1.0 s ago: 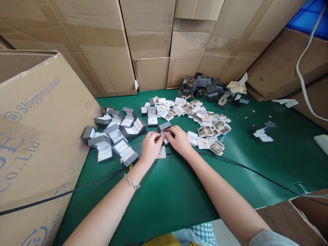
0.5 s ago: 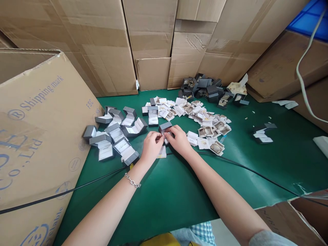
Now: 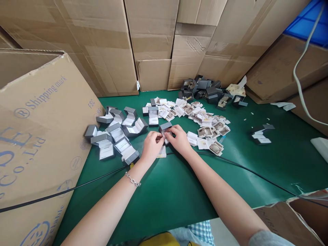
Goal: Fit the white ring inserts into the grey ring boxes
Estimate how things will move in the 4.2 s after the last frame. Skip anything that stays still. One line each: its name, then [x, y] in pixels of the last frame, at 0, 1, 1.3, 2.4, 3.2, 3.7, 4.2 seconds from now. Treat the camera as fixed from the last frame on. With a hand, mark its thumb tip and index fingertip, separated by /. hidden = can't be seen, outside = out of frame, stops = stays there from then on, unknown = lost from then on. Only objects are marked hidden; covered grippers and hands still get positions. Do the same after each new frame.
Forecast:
left hand: [164, 137]/[164, 138] [164, 137]/[163, 137] [164, 137]/[163, 137] [165, 139]/[165, 137] [159, 140]/[164, 130] stops

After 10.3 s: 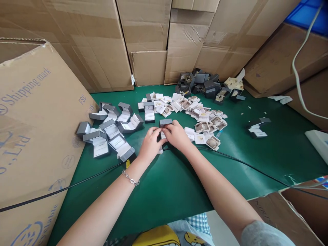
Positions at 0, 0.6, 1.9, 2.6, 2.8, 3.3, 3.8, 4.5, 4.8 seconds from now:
left hand: [165, 138]/[163, 129] [165, 138]/[162, 131] stops
right hand: [165, 129]/[163, 131] [164, 129]/[166, 131] [168, 136]/[166, 135] [168, 133]/[165, 135] [167, 133]/[165, 134] [167, 132]/[165, 134] [166, 132]/[164, 133] stops

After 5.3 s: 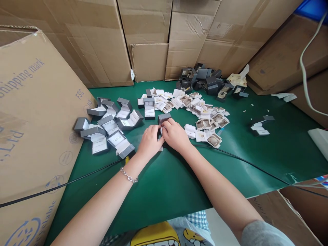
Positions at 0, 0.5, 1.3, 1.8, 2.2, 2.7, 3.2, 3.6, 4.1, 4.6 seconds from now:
left hand: [163, 134]/[161, 130] [163, 134]/[162, 129] [163, 134]/[162, 130] [163, 134]/[162, 129] [163, 134]/[162, 129] [164, 134]/[162, 130] [164, 134]/[162, 130] [164, 134]/[161, 131] [164, 137]/[161, 132] [166, 137]/[160, 122]
right hand: [164, 128]/[163, 129] [164, 127]/[162, 129] [164, 128]/[163, 129] [164, 128]/[163, 129] [164, 128]/[162, 129] [164, 128]/[163, 129] [164, 127]/[163, 129] [165, 127]/[163, 129] [165, 128]/[164, 133] [167, 124]/[170, 113]

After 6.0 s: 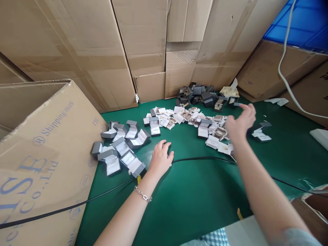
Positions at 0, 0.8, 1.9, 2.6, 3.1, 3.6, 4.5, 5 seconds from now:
grey ring box with white lining: [261, 133] [180, 146] [240, 124] [253, 129] stops
grey ring box shell: hidden hidden hidden [202, 95] [191, 86] [160, 143] stops
left hand: [171, 151]/[170, 144] [175, 151]/[167, 137] [171, 149]/[172, 145] [169, 149]/[172, 146] [166, 145]/[166, 139] [154, 137]/[158, 138] [157, 139]/[157, 136] [158, 139]/[159, 136]
right hand: [230, 116]/[239, 107] [182, 123]/[187, 127] [240, 133]/[237, 133] [203, 98]/[202, 99] [189, 90]/[190, 85] [163, 138]/[160, 130] [167, 130]/[166, 127] [167, 130]/[168, 127]

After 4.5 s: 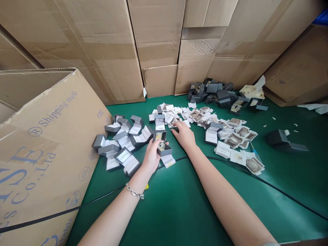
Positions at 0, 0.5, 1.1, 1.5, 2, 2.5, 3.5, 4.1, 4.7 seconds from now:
white ring insert: hidden hidden hidden hidden hidden [180, 129] [168, 135] [165, 141] [167, 142]
right hand: [173, 129]/[173, 126] [172, 130]/[174, 127] [173, 130]/[170, 129] [174, 125]/[173, 126] [173, 127]/[170, 124] [176, 128]/[180, 127] [172, 143]/[168, 142] [169, 146]/[166, 146] [169, 147]/[167, 148]

